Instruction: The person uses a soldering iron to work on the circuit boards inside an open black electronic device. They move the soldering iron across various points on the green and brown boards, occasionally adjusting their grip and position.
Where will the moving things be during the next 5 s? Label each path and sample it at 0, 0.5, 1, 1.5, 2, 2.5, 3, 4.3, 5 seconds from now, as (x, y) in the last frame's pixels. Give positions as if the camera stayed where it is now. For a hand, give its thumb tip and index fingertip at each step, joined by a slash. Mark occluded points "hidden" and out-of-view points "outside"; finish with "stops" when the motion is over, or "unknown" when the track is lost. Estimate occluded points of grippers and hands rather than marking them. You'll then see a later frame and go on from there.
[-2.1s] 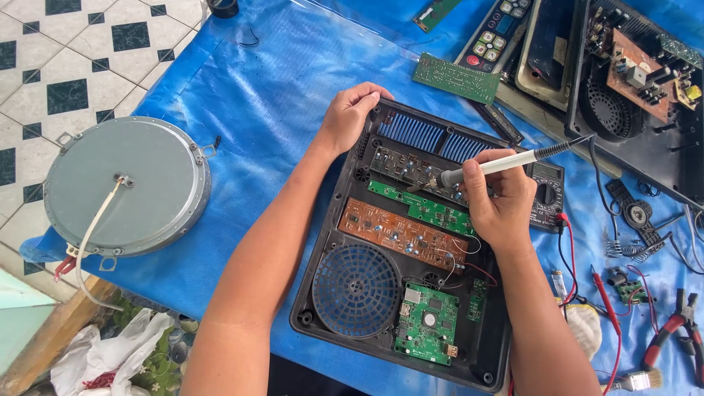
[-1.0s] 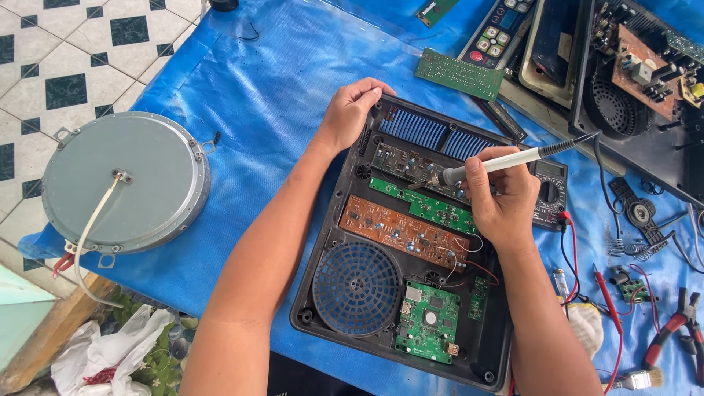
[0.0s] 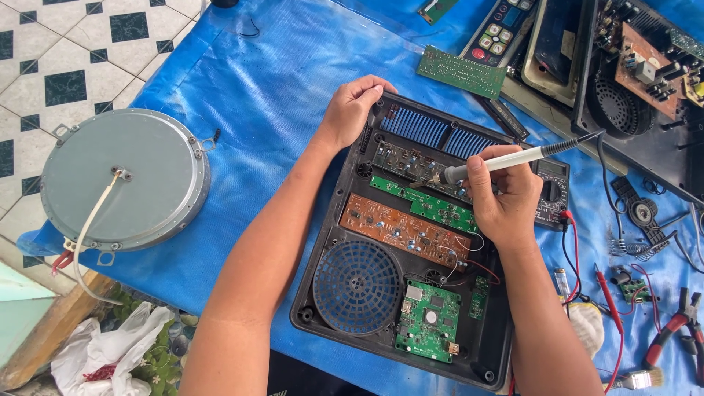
white and grey soldering iron: (505, 161) (505, 162) (505, 160) (505, 159) (505, 159) (504, 161) (504, 161) (531, 155) (617, 155)
right hand: (474, 158)/(476, 159) (475, 158)/(477, 159) (472, 160)/(479, 158) (472, 160)/(480, 157) (473, 161)/(480, 157) (472, 159)/(480, 158) (473, 160)/(481, 158) (500, 150)/(508, 150) (577, 156)/(589, 156)

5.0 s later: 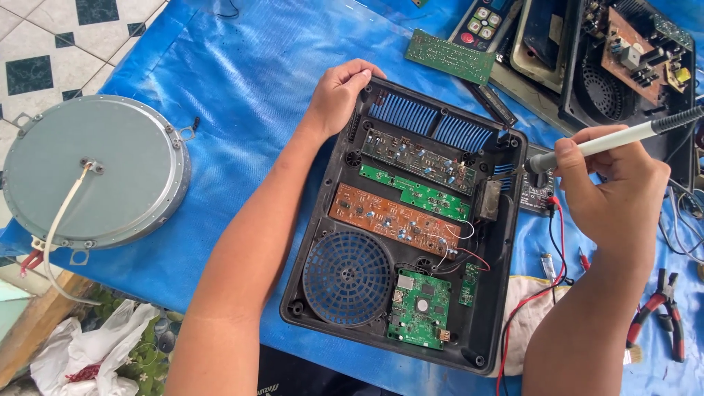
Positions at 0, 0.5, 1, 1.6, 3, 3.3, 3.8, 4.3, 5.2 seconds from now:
white and grey soldering iron: (605, 142) (578, 148) (570, 150) (566, 151) stops
right hand: (566, 143)/(577, 144) (544, 153)/(552, 149) (536, 156)/(544, 154) (532, 158)/(539, 155) stops

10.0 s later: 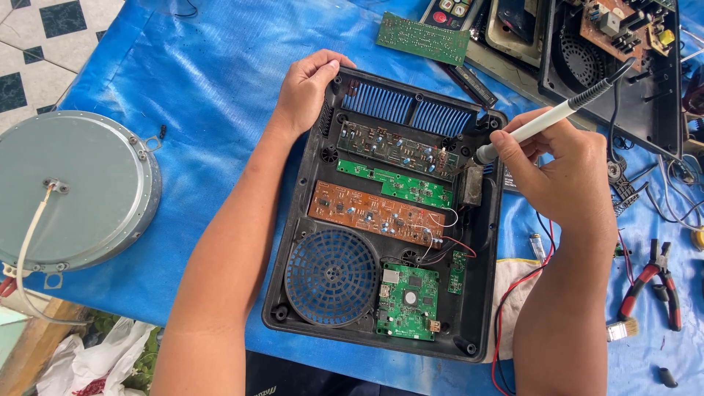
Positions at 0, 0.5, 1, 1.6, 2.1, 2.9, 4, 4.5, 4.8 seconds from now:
white and grey soldering iron: (533, 126) (533, 127) (533, 127) (532, 129) (530, 131) (528, 131) (542, 132) (581, 133) (599, 142)
right hand: (501, 138)/(509, 134) (500, 139)/(509, 134) (500, 139)/(509, 133) (499, 140)/(507, 135) (496, 141)/(506, 137) (494, 140)/(505, 135) (508, 142)/(519, 136) (537, 137)/(554, 133) (559, 143)/(569, 138)

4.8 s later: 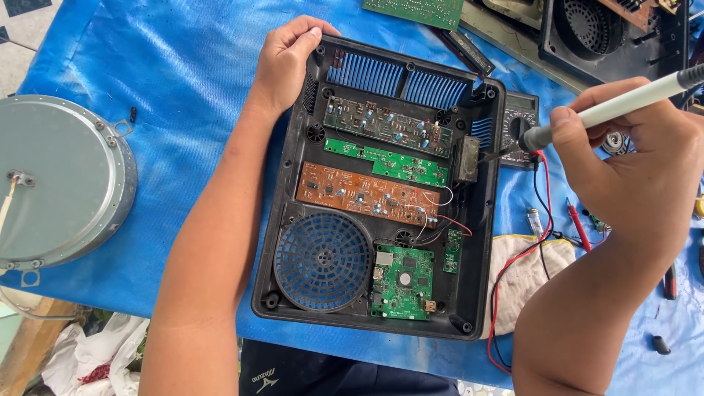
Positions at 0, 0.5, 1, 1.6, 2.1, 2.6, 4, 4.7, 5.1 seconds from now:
white and grey soldering iron: (611, 109) (560, 118) (516, 115) stops
right hand: (565, 111)/(578, 105) (520, 125)/(531, 121) (479, 128)/(490, 124) stops

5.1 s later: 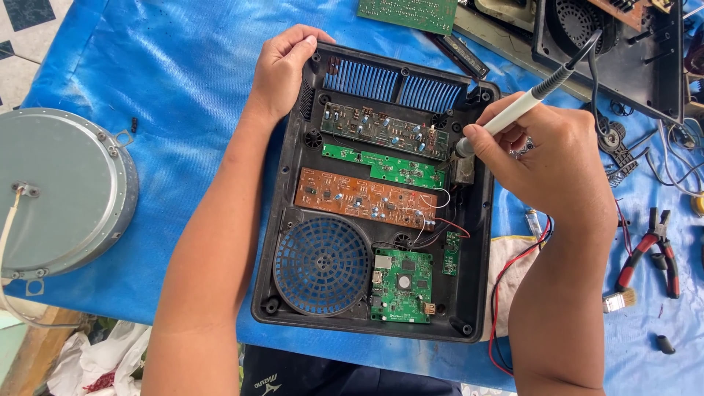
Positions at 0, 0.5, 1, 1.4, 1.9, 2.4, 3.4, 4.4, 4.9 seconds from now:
white and grey soldering iron: (508, 116) (508, 116) (508, 116) (507, 116) (507, 115) (507, 116) (506, 114) (484, 156) (490, 165)
left hand: (310, 40)/(333, 45) (311, 42)/(332, 44) (310, 40)/(331, 43) (310, 42)/(333, 43) (310, 41)/(331, 43) (309, 41)/(331, 43) (308, 40)/(330, 43) (302, 101)/(321, 99) (308, 109)/(329, 106)
right hand: (472, 133)/(485, 124) (473, 134)/(484, 125) (474, 133)/(484, 126) (474, 134)/(485, 128) (473, 133)/(485, 129) (474, 134)/(484, 127) (471, 133)/(482, 129) (465, 180)/(466, 173) (471, 190)/(469, 183)

